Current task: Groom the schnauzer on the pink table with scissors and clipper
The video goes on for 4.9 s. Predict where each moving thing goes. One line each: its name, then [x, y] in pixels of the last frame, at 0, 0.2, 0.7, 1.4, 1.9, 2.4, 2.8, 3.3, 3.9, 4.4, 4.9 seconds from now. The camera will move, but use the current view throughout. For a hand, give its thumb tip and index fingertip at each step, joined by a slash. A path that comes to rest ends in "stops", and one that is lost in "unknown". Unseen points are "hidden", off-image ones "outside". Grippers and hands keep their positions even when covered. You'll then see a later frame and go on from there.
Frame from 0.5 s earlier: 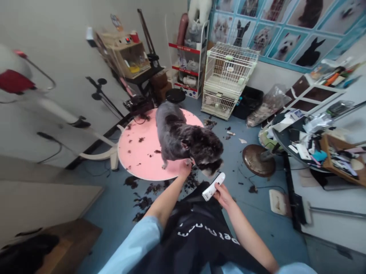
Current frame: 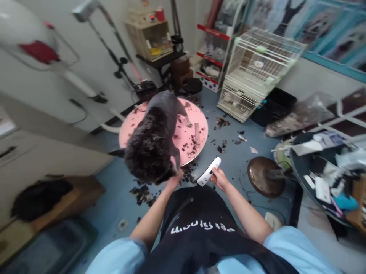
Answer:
white and black electric clipper: [209, 172] [202, 163] [174, 159] [168, 172] [146, 170] [140, 163] [152, 165] [147, 174] [144, 171] [152, 177] [151, 180]
dark grey schnauzer: [161, 132] [154, 130] [146, 133] [140, 137] [144, 136] [141, 132] [139, 129] [139, 127] [147, 125] [139, 131] [140, 132]
right hand: [210, 168]/[211, 170] [200, 161]/[203, 161] [171, 166]/[175, 162] [164, 185]/[168, 179] [141, 177]/[145, 163] [142, 171]/[144, 159] [147, 169]/[150, 158] [142, 179]/[143, 172] [138, 177]/[139, 169] [143, 176]/[148, 168] [148, 186]/[151, 177]

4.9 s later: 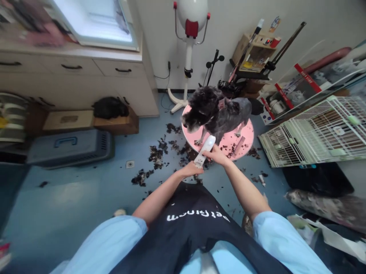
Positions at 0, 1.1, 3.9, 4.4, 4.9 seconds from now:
white and black electric clipper: [205, 151] [231, 153] [239, 112] [220, 121] [197, 129]
dark grey schnauzer: [220, 114] [215, 116] hidden [204, 106] [207, 104]
left hand: [203, 172]/[201, 171] [206, 158]/[208, 152] unknown
right hand: [203, 153]/[205, 149] [230, 149]/[229, 152] [233, 121]/[229, 117] [214, 134]/[213, 126] [197, 138]/[196, 126]

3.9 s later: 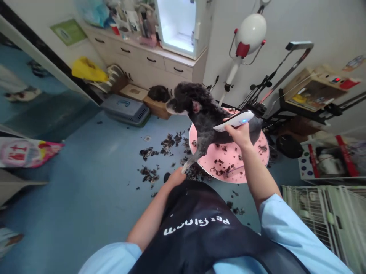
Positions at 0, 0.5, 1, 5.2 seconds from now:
white and black electric clipper: [234, 122] [210, 122] [191, 124] [202, 148]
right hand: [223, 128]/[223, 123] [199, 132]/[204, 126] [187, 131]/[192, 121] [206, 143]/[201, 143]

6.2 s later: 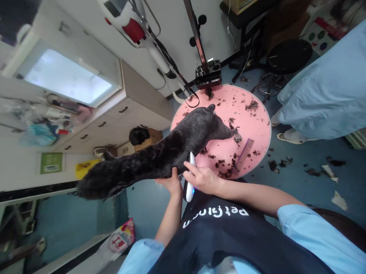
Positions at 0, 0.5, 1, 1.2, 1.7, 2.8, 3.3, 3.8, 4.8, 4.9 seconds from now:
white and black electric clipper: [190, 179] [193, 173] [188, 171] [196, 167] [198, 160] [207, 142] [203, 138] [213, 130] [226, 121] [226, 120]
dark grey schnauzer: [167, 152] [170, 148] [169, 149] [169, 149] [169, 148] [170, 147] [167, 145] [164, 147] [177, 129] [178, 128]
right hand: [188, 175]/[186, 175] [192, 169]/[189, 169] [190, 167]/[188, 167] [195, 162]/[192, 162] [199, 158]/[195, 157] [207, 143]/[203, 140] [210, 136]/[202, 135] [216, 130]/[209, 130] [225, 120]/[223, 125] [225, 120]/[223, 125]

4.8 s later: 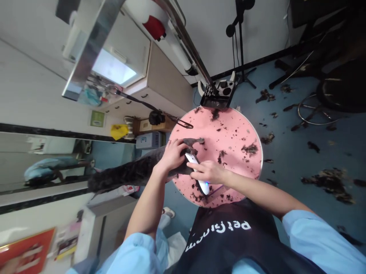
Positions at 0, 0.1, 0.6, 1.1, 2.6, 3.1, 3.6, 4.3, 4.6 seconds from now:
white and black electric clipper: [198, 173] [199, 171] [215, 154] [211, 154] [201, 178] [203, 176] [202, 174] [214, 174] [222, 159]
left hand: [183, 154]/[189, 149] [183, 154]/[189, 150] [184, 164]/[186, 163] [189, 163]/[191, 164] unknown
right hand: [196, 173]/[194, 175] [197, 172]/[195, 173] [207, 158]/[205, 151] [208, 158]/[207, 153] [200, 179]/[197, 175] [203, 178]/[199, 173] [204, 176]/[199, 173] [213, 179]/[209, 172] [218, 163]/[218, 158]

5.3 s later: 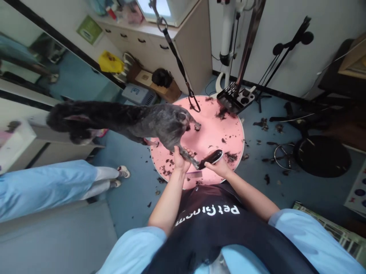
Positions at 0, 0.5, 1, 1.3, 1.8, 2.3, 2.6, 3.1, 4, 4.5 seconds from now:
white and black electric clipper: [210, 159] [212, 154] [210, 157] [214, 159] [217, 158] [219, 157] [218, 157] [209, 169] [210, 152] [217, 155]
left hand: [175, 142]/[185, 150] [178, 143]/[178, 154] [176, 143]/[177, 154] [172, 141]/[182, 149] [178, 142]/[181, 151] [177, 142]/[180, 151] [177, 141]/[181, 150] [176, 140]/[181, 148] [175, 140]/[178, 147] [175, 139]/[178, 146]
right hand: [205, 161]/[207, 157] [210, 158]/[211, 159] [204, 161]/[205, 157] [208, 161]/[211, 158] [215, 157]/[215, 154] [216, 154]/[213, 155] [215, 153]/[212, 155] [202, 173]/[207, 163] [207, 151]/[206, 153] [205, 160]/[208, 152]

